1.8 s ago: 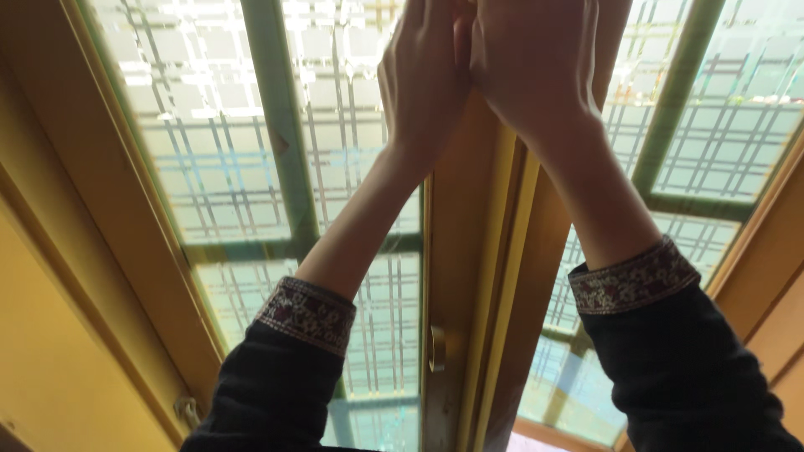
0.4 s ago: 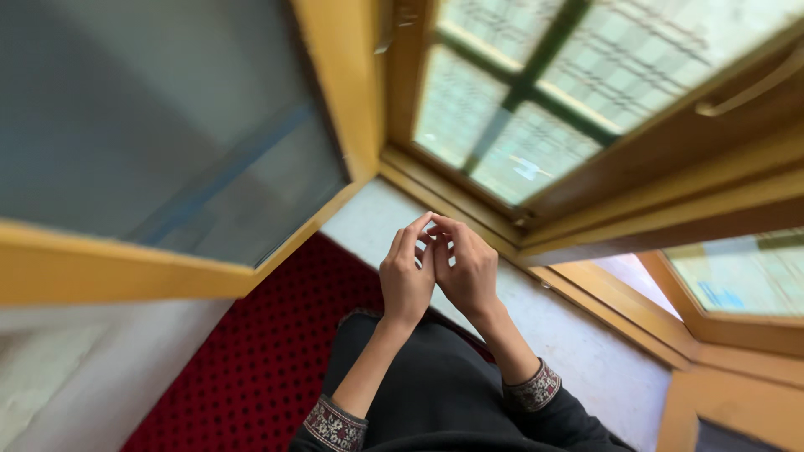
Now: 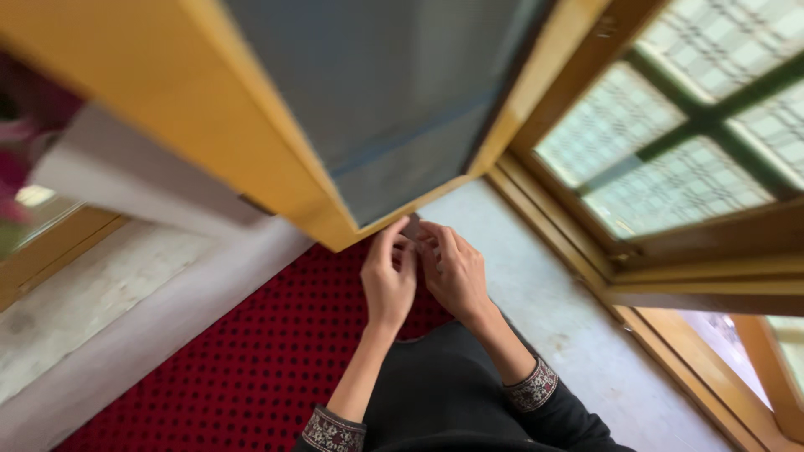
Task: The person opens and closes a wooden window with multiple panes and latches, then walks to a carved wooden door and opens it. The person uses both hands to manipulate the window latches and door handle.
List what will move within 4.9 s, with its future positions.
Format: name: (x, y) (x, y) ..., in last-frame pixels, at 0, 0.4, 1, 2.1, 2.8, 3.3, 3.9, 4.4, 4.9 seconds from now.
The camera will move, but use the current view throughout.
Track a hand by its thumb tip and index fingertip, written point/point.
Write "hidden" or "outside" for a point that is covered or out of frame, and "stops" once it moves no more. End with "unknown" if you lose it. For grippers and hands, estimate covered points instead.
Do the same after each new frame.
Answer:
wood-framed mesh screen shutter: (364, 88) (364, 88) (397, 118) (681, 242) (734, 133) (725, 112) (682, 121) (675, 113) (666, 105)
left hand: (409, 242)/(403, 219) (259, 218)/(239, 199) (306, 247)/(291, 219) (610, 399)/(615, 369) (680, 323)/(698, 294) (726, 299)/(730, 264) (681, 293)/(731, 264) stops
right hand: (424, 243)/(425, 222) (320, 238)/(333, 200) (307, 280)/(327, 235) (671, 421)/(709, 405) (735, 342)/(737, 340) (711, 304)/(715, 288) (620, 296)/(623, 284) (601, 265)/(627, 256) (592, 265)/(610, 253)

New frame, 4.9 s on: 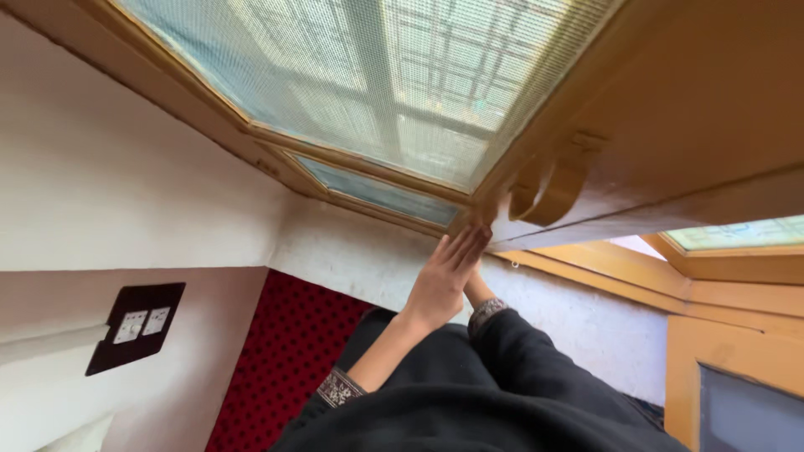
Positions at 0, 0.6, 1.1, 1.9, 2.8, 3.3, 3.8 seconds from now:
wood-framed mesh screen shutter: (371, 94) (372, 44) (332, 14) (332, 14) outside hidden outside
left hand: (464, 276)/(486, 238) (467, 264)/(480, 228) (483, 246)/(490, 204) unknown
right hand: (444, 243)/(455, 221) (449, 263)/(458, 244) (514, 244)/(532, 225) unknown

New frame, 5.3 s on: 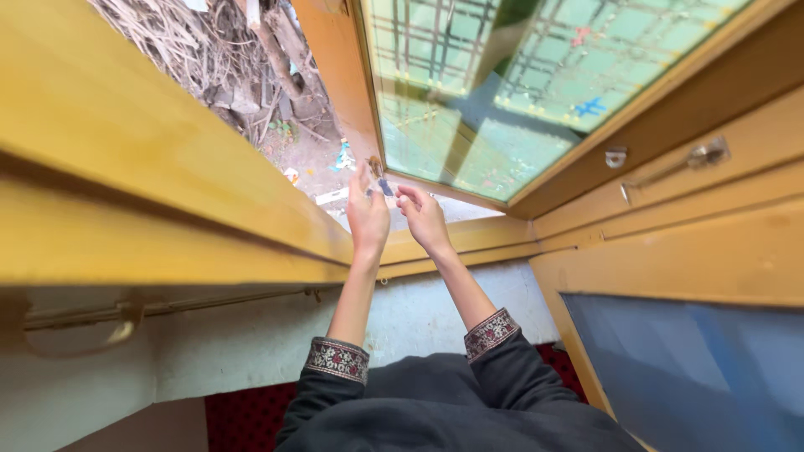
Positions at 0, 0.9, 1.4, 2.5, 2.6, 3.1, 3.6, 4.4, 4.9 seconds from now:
wood-framed patterned glass window sash: (515, 82) (515, 82) (488, 81) (483, 145) (482, 102) stops
left hand: (374, 190)/(361, 160) (333, 69)/(285, 17) (329, 138)/(297, 112) (322, 190)/(307, 140) (324, 203)/(303, 145) (359, 258)/(357, 228) (365, 281)/(363, 258) (367, 253)/(362, 223) (307, 202)/(273, 143)
right hand: (402, 198)/(399, 188) (359, 76)/(353, 30) (321, 130)/(297, 92) (315, 173)/(303, 132) (373, 182)/(361, 166) (383, 235)/(384, 234) (378, 233)/(380, 239) (374, 241)/(381, 242) (341, 190)/(342, 154)

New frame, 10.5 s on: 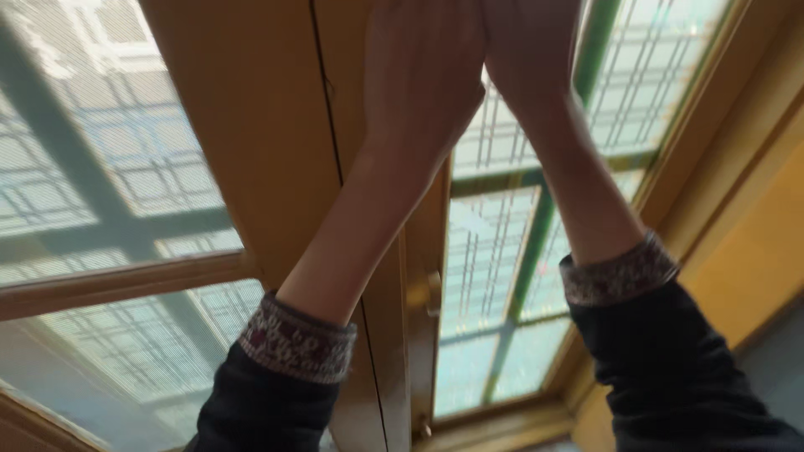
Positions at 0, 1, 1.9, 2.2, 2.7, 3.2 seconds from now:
wood-framed mesh screen shutter: (760, 352) (760, 352) outside outside outside outside
left hand: (437, 48)/(451, 41) (568, 423)/(564, 380) outside outside outside outside
right hand: outside/(500, 27) (578, 393)/(573, 404) outside outside outside outside

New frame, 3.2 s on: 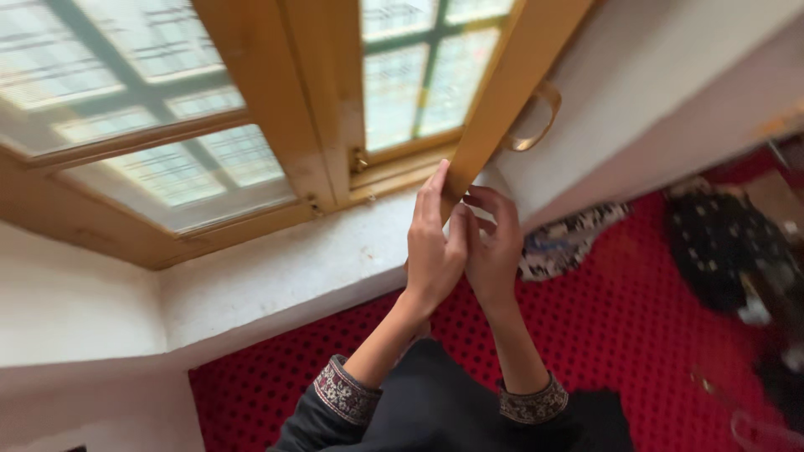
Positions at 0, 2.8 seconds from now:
wood-framed mesh screen shutter: (509, 88) outside

